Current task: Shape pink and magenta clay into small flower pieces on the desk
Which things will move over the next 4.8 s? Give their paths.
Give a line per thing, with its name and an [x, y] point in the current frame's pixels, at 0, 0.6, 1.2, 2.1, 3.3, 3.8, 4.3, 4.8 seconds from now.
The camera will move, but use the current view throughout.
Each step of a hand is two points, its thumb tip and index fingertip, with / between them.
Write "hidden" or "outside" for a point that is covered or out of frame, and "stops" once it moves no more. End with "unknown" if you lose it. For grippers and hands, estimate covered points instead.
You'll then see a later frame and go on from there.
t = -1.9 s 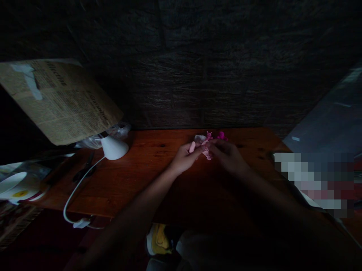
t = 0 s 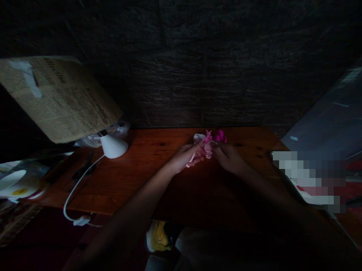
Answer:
pale pink clay roll: [191, 158] [196, 150] [192, 148] [191, 157] [191, 155] [194, 149] [193, 148] [194, 158]
left hand: [202, 139]/[204, 153] [209, 148]/[202, 157] [208, 150]/[203, 153] [205, 144]/[203, 150] [202, 140]/[199, 152] [206, 147]/[201, 154] stops
right hand: [210, 143]/[211, 155] [202, 157]/[198, 156] [206, 144]/[211, 156] [202, 151]/[201, 151] [205, 149]/[202, 148] [204, 155]/[204, 156] [202, 153]/[202, 159] [204, 151]/[203, 160]

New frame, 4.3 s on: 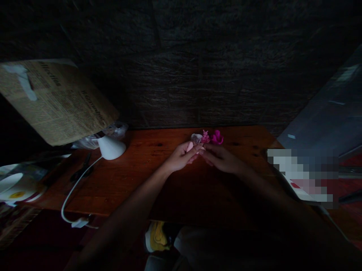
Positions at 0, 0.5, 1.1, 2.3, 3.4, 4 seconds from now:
pale pink clay roll: [189, 148] [191, 158] [190, 157] [188, 148] [193, 149] [191, 151]
left hand: [202, 147]/[197, 153] [203, 146]/[201, 153] [202, 147]/[199, 153] [199, 146]/[194, 153] [203, 146]/[197, 156] [205, 154]/[197, 156]

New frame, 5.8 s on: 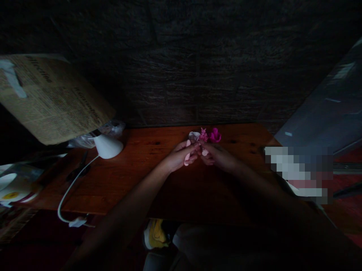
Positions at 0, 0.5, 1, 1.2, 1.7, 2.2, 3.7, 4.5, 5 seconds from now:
pale pink clay roll: [187, 155] [191, 156] [199, 167] stops
small pale pink clay piece: [204, 152] [206, 145] [205, 145] [202, 150] [200, 147] [198, 151] [200, 149] [183, 134] [184, 134]
left hand: [200, 144]/[197, 148] [198, 146]/[203, 150] [201, 152]/[199, 151] [202, 145]/[201, 156] [204, 149]/[200, 160] [200, 147]/[191, 159] [200, 143]/[198, 150] [182, 127]/[184, 137] [183, 128]/[185, 137]
right hand: [199, 140]/[200, 155] [204, 135]/[209, 149] [204, 136]/[208, 150] [200, 139]/[204, 153] [199, 140]/[195, 153] [198, 141]/[195, 157] [193, 152]/[189, 159] [201, 130]/[200, 132] [212, 119]/[210, 119]

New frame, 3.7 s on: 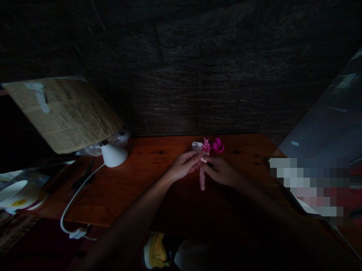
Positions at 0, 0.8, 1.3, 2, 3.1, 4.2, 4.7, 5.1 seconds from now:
small pale pink clay piece: [203, 160] [186, 145] [187, 145] [190, 145] [185, 143] [185, 143] [180, 142] [181, 143]
small magenta clay piece: hidden hidden [212, 135] [216, 157] stops
left hand: [203, 154]/[201, 161] [185, 138]/[187, 147] [186, 139]/[188, 147] [189, 140]/[190, 147] [182, 139]/[185, 144] [181, 140]/[185, 143] [178, 138]/[182, 143] [178, 139]/[182, 142]
right hand: [196, 163]/[192, 170] [204, 140]/[203, 142] [215, 130]/[213, 129] [217, 154]/[214, 156] [218, 138]/[218, 139] [221, 142]/[222, 148] [209, 166]/[202, 162] [209, 160]/[202, 158]

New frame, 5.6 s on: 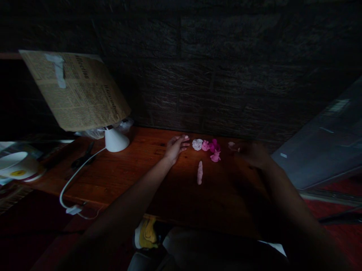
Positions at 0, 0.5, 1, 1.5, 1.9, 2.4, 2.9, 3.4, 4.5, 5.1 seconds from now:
small pale pink clay piece: [186, 138] [195, 143] [200, 158] [200, 158] [198, 160] [198, 162] [202, 160] [198, 160] [199, 157] [200, 156]
left hand: [186, 135]/[185, 138] [199, 144]/[195, 149] [206, 155]/[198, 160] [205, 153]/[196, 165] [204, 151]/[195, 165] [208, 156]/[200, 167] [207, 155]/[199, 164] [204, 153]/[197, 161] [204, 152]/[197, 160] [206, 155]/[195, 164]
right hand: [230, 152]/[230, 152] [215, 150]/[219, 161] [198, 161]/[200, 169] [199, 161]/[194, 163] [197, 162]/[195, 170] [196, 162]/[197, 172] [198, 163]/[193, 171] [195, 163]/[193, 169] [199, 159]/[194, 164] [199, 161]/[193, 165]

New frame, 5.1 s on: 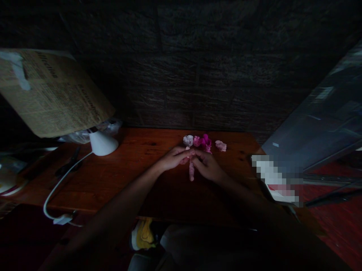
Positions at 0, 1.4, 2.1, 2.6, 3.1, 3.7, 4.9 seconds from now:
left hand: [194, 150]/[186, 160] [191, 150]/[186, 158] [195, 150]/[190, 158] [195, 149]/[191, 158] [195, 149]/[187, 158] [195, 148]/[191, 155] [194, 146]/[190, 160]
right hand: [189, 157]/[183, 162] [192, 153]/[192, 160] [191, 155]/[192, 159] [194, 151]/[196, 158] [195, 153]/[196, 159] [190, 153]/[194, 164] [193, 151]/[199, 167]

